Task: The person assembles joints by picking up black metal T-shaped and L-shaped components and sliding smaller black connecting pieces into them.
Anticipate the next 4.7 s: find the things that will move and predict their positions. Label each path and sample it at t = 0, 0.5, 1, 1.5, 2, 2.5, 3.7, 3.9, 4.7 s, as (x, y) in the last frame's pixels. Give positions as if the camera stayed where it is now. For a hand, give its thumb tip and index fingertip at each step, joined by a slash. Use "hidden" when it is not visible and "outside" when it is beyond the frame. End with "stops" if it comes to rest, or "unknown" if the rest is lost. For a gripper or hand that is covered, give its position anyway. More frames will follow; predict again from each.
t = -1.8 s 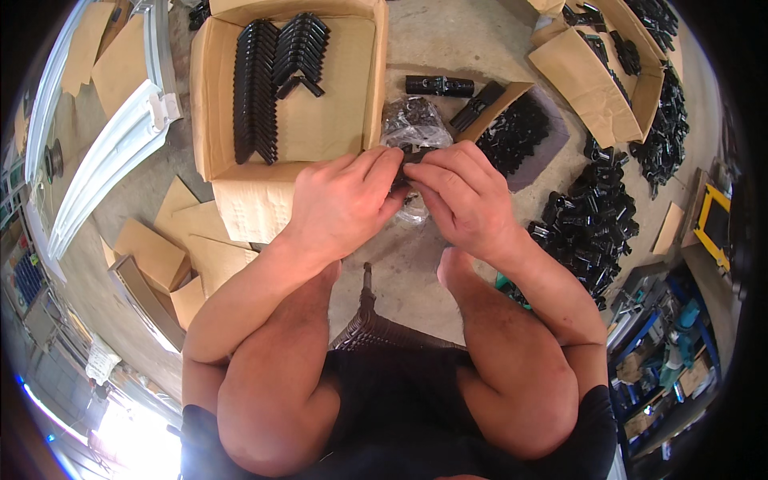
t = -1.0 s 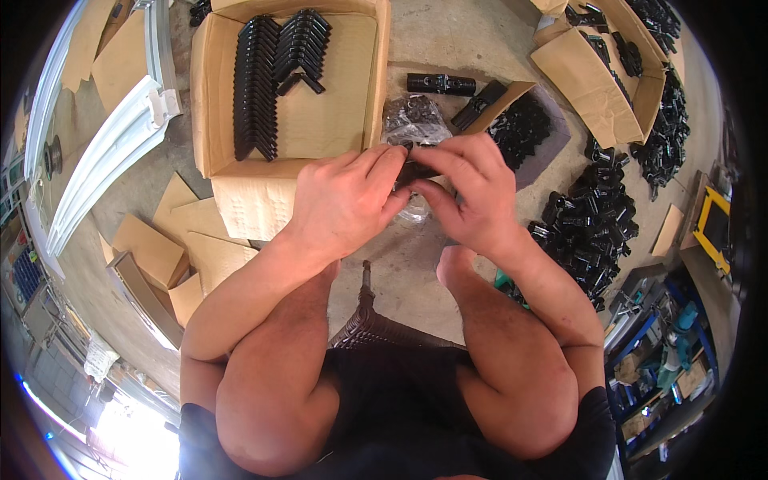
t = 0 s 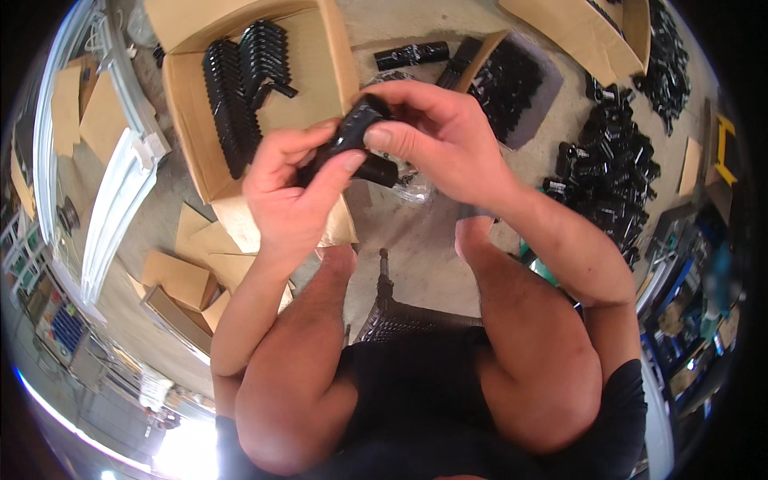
black metal T-shaped tube joint: (348, 148) (340, 156) (333, 154) (340, 152) (347, 146) stops
small metal nut: hidden hidden (388, 160) (355, 137) (357, 136) (354, 136) hidden hidden hidden
left hand: (347, 156)/(325, 133) (316, 142)/(320, 129) (311, 138)/(312, 131) (317, 141)/(314, 133) (327, 140)/(321, 130) stops
right hand: (370, 129)/(357, 107) (386, 173)/(385, 166) (399, 159)/(393, 154) (365, 138)/(359, 131) (367, 135)/(363, 129) (367, 137)/(362, 127) (360, 147)/(361, 143) (359, 149)/(361, 149) (363, 145)/(366, 144)

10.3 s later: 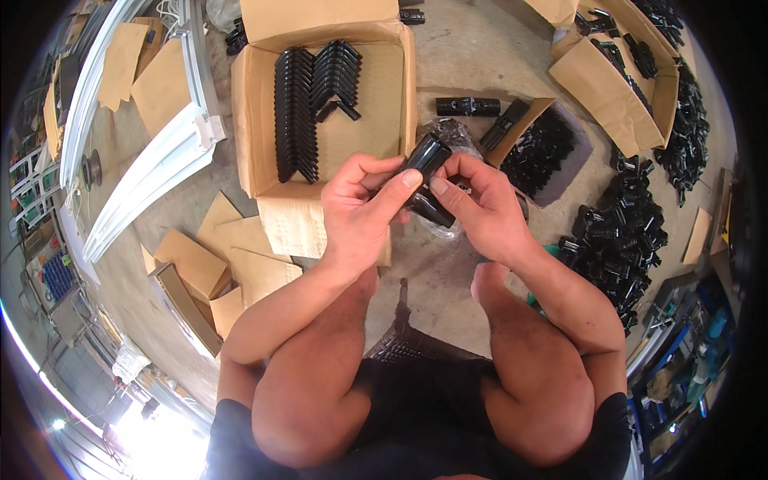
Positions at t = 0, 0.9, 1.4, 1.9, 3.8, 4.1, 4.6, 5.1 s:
black metal T-shaped tube joint: (424, 176) (426, 179) (424, 175) (442, 191) hidden hidden hidden hidden
black metal L-shaped joint half: (337, 108) (337, 108) (337, 108) (337, 108) (345, 109) (351, 120) (358, 142) (403, 152)
black metal L-shaped joint half: hidden hidden hidden hidden hidden (349, 115) (358, 134) (399, 138)
black metal L-shaped joint half: hidden hidden hidden hidden hidden hidden (356, 130) (398, 128)
small black bolt: hidden hidden hidden hidden (447, 125) (460, 157) (454, 165) hidden
left hand: (411, 176)/(402, 165) (420, 173)/(413, 163) (415, 171)/(406, 163) (409, 185)/(411, 160) (337, 116)/(331, 87) (340, 127)/(337, 106) (348, 136)/(346, 123) (387, 145)/(388, 130)
right hand: (432, 186)/(436, 182) (440, 178)/(441, 181) (451, 167)/(442, 166) (443, 175)/(438, 158) (455, 136)/(460, 122) (469, 162)/(468, 150) (462, 173)/(463, 161) (419, 183)/(426, 150)

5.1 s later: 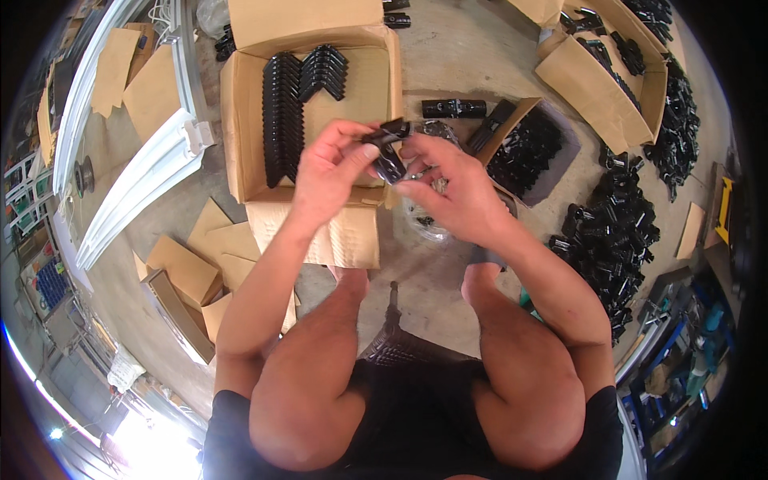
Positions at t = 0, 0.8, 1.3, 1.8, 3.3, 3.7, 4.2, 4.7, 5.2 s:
black metal L-shaped joint half: (389, 154) (418, 176) (428, 178) (433, 171) (431, 161) (432, 176) (438, 170) (438, 157) (411, 142)
black metal L-shaped joint half: (384, 139) (381, 160) (387, 156) (388, 152) (410, 177) (417, 179) (424, 174) (421, 169) (389, 157)
black metal L-shaped joint half: (384, 130) (346, 149) stops
left hand: (373, 146)/(373, 132) (375, 156)/(392, 144) (399, 168)/(418, 147) (397, 171)/(403, 144) (417, 190)/(399, 140) (420, 192)/(415, 137) (413, 191)/(421, 135) (416, 192)/(420, 134) (398, 170)/(391, 149)
right hand: (405, 184)/(411, 151) (410, 201)/(420, 159) (420, 185)/(425, 162) (428, 176)/(433, 163) (521, 152)/(521, 146) (509, 150)/(507, 142) (465, 190)/(457, 178) (445, 186)/(435, 169) (453, 192)/(453, 183)

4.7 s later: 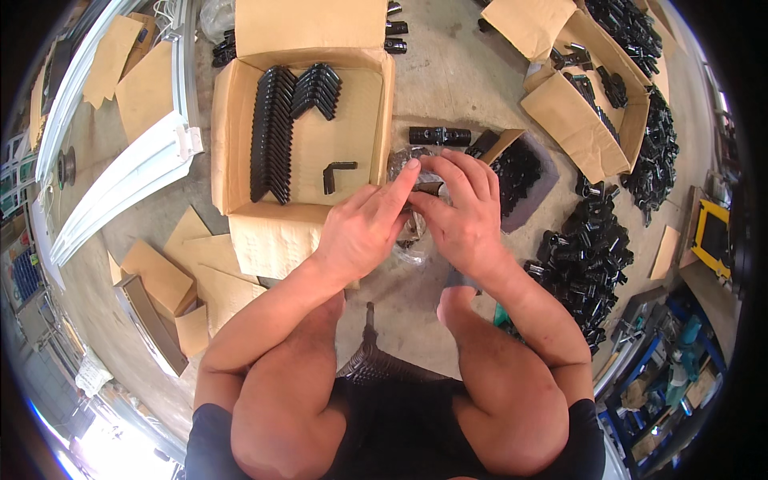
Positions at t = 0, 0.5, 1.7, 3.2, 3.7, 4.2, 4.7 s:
black metal L-shaped joint half: (425, 184) (400, 168) (277, 120) (406, 220) (435, 236) (483, 277) (526, 291)
black metal L-shaped joint half: (408, 194) (378, 181) (219, 130) (302, 234) (320, 250) (377, 281) (403, 279)
left hand: (401, 216)/(411, 161) (385, 194)/(379, 173) (215, 178)/(216, 152) (332, 262)/(326, 211) (359, 294)/(353, 243) (368, 321)/(362, 277) (421, 330)/(409, 292)
right hand: (430, 211)/(422, 195) (436, 217)/(436, 208) (475, 213)/(470, 201) (415, 279)/(409, 248) (431, 273)/(426, 242) (453, 317)/(461, 292) (501, 311)/(500, 291)

